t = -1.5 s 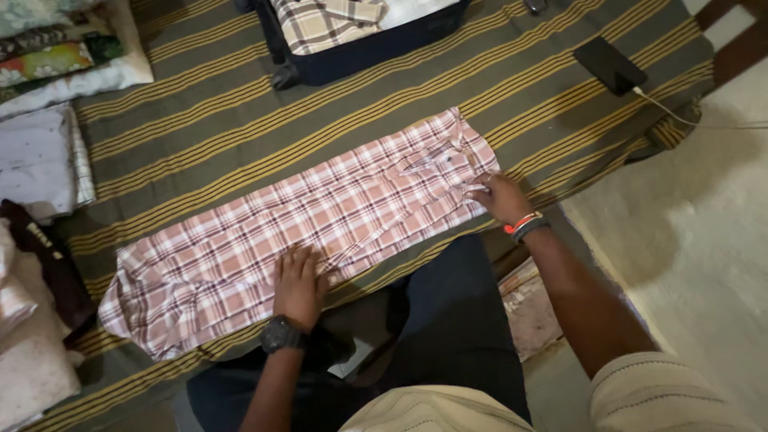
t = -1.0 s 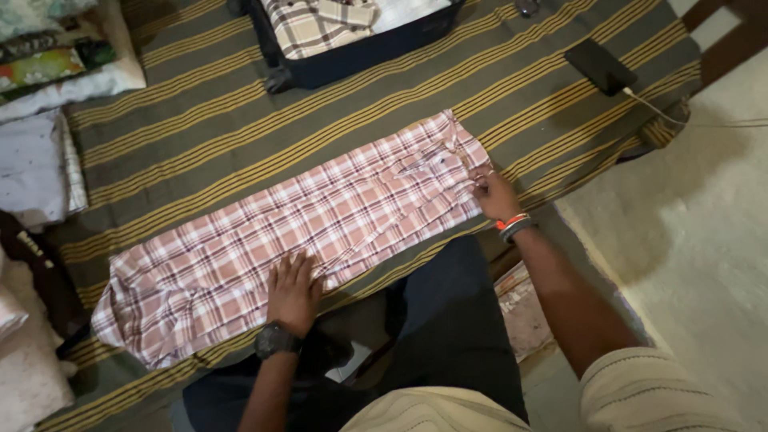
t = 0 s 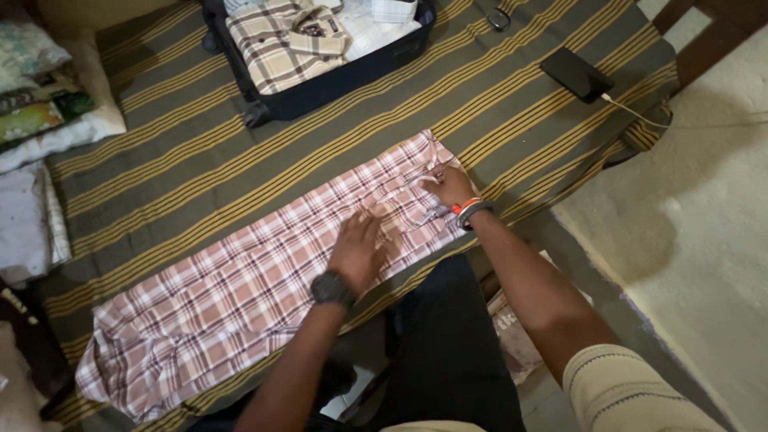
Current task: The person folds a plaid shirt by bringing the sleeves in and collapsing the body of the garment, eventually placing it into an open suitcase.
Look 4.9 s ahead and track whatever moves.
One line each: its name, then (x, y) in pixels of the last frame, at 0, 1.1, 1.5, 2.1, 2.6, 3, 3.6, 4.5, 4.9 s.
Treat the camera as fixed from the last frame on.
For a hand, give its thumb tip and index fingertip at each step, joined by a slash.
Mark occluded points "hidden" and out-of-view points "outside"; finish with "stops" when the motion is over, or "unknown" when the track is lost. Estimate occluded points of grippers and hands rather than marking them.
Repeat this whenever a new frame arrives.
left hand: (385, 246)/(376, 217) (420, 198)/(416, 181) (421, 203)/(415, 183) (419, 206)/(416, 182) (405, 221)/(404, 191) (238, 291)/(207, 276) (223, 293)/(190, 282) (283, 305)/(258, 280) (248, 318)/(218, 301)
right hand: (420, 184)/(431, 179) (426, 178)/(424, 178) (425, 178)/(428, 183) (427, 179)/(429, 171) (416, 172)/(425, 181) (412, 163)/(427, 171) (417, 163)/(430, 175) (309, 321)/(295, 294) (326, 299)/(317, 262)

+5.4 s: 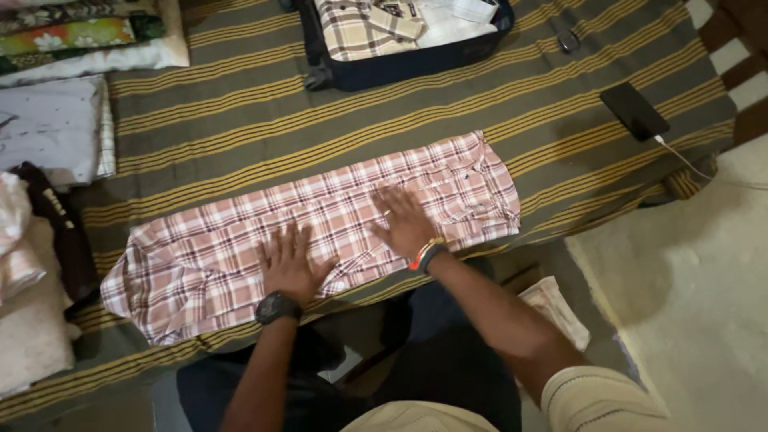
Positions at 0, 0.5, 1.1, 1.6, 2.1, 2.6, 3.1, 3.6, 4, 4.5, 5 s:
pink plaid shirt: (322, 235) (326, 228) (332, 227) (334, 228) (335, 227) (335, 226) (338, 226) (338, 227) (330, 227) stops
left hand: (335, 258)/(305, 225) (230, 246)/(209, 228) (180, 251)/(181, 240) (179, 234)/(170, 233) (177, 234)/(172, 232) (175, 226)/(169, 223) (172, 224)/(164, 221) (176, 221)/(167, 216) (164, 224)/(132, 212) (256, 250)/(235, 227) (293, 235)/(272, 209)
right hand: (369, 226)/(374, 192) (458, 168)/(465, 168) (461, 163)/(473, 159) (462, 151)/(476, 152) (464, 149)/(475, 155) (468, 148)/(480, 160) (466, 151)/(477, 161) (466, 150)/(472, 155) (474, 140)/(485, 135) (347, 234)/(346, 206) (372, 217)/(379, 187)

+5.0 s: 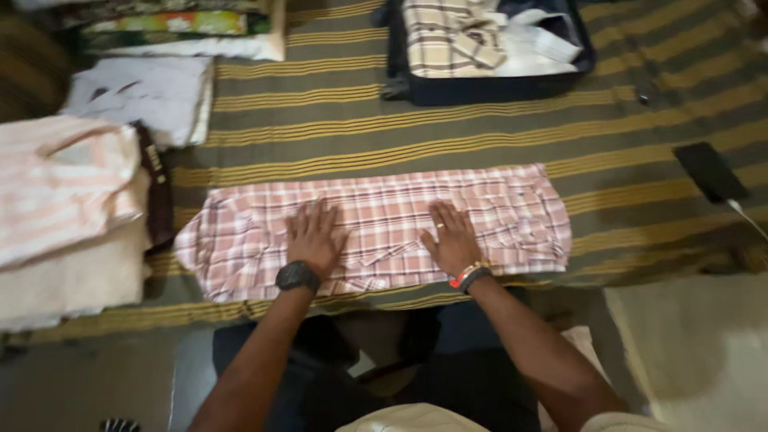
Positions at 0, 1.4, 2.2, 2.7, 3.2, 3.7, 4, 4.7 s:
pink plaid shirt: (377, 233) (369, 235) (356, 238) (354, 238) (354, 235) (351, 235) (352, 235) (359, 235)
left hand: (345, 232)/(330, 203) (347, 238)/(329, 210) (489, 293)/(497, 256) (499, 253)/(501, 241) (515, 244)/(506, 229) (524, 249)/(506, 227) (525, 250)/(507, 227) (521, 250)/(516, 230)
right hand: (421, 231)/(433, 204) (540, 261)/(539, 248) (532, 252)/(544, 241) (531, 249)/(544, 244) (533, 252)/(541, 241) (530, 253)/(541, 243) (537, 234)/(539, 239) (545, 250)/(548, 244)

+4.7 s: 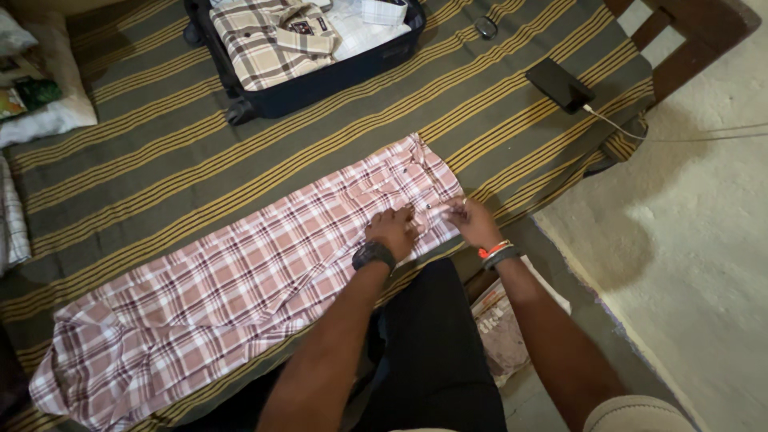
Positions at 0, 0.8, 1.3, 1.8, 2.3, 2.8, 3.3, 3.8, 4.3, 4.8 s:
pink plaid shirt: (258, 281) (259, 285) (265, 278) (264, 277) (264, 278) (263, 276) (262, 280) (268, 273) (278, 265) (279, 266)
left hand: (419, 229)/(409, 210) (396, 229)/(395, 226) (379, 259)/(383, 237) (386, 264)/(393, 238) (389, 263)/(393, 237) (388, 266)/(392, 237) (388, 266)/(392, 238) (389, 264)/(387, 243) (332, 269)/(313, 238) (55, 377)/(35, 398)
right hand: (443, 217)/(445, 210) (433, 208)/(441, 206) (420, 227)/(426, 217) (436, 213)/(440, 208) (405, 253)/(406, 244) (404, 251)/(409, 225) (406, 253)/(425, 219) (431, 231)/(445, 206) (426, 209)/(442, 187) (416, 166)/(430, 169)

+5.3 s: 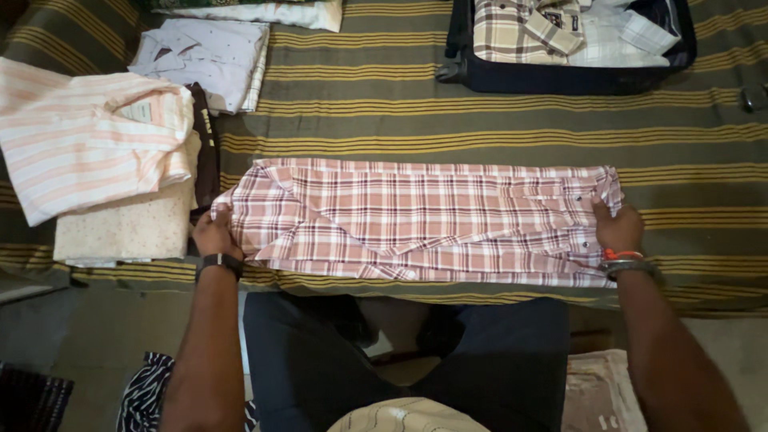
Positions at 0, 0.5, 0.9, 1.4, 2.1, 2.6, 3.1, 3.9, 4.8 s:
pink plaid shirt: (420, 222) (410, 219) (403, 221) (392, 225) (390, 227) (393, 227) (392, 224) (391, 217) (376, 219)
left hand: (224, 205)/(225, 206) (215, 201)/(206, 204) (384, 232)/(366, 202) (566, 262)/(566, 217) (555, 253)/(557, 224) (558, 259)/(558, 224) (563, 250)/(558, 219) (550, 213)/(547, 202) (503, 194)/(499, 193)
right hand: (590, 196)/(613, 222) (584, 200)/(599, 203) (652, 221)/(633, 230) (618, 279)/(618, 273) (573, 259)/(587, 254) (589, 261)/(599, 251) (667, 264)/(611, 230) (622, 203)/(573, 182) (523, 226)/(537, 201)

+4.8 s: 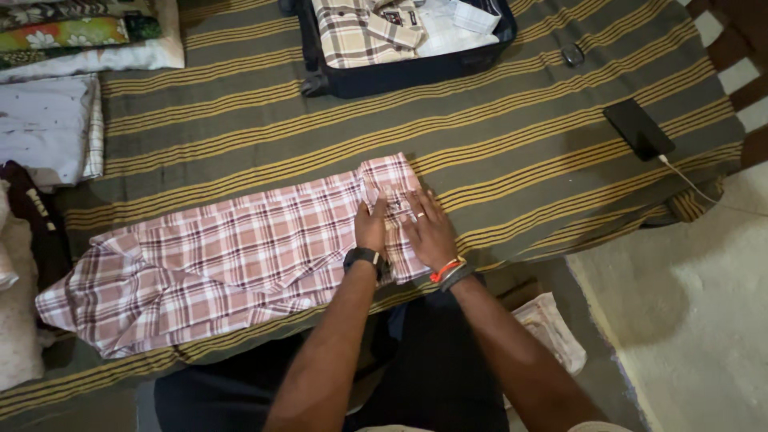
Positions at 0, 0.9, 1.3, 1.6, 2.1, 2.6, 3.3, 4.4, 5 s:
left hand: (381, 196)/(381, 195) (371, 220)/(375, 217) (365, 219)/(370, 203) (400, 231)/(391, 207) (392, 240)/(382, 212) (392, 239)/(382, 211) (320, 272)/(309, 240) (390, 274)/(385, 258) (392, 273)/(370, 247)
right hand: (406, 221)/(411, 194) (406, 220)/(407, 213) (400, 219)/(404, 203) (412, 212)/(405, 193) (393, 150)/(390, 151) (404, 146)/(403, 142) (367, 217)/(371, 191) (406, 282)/(409, 235) (402, 277)/(405, 232)

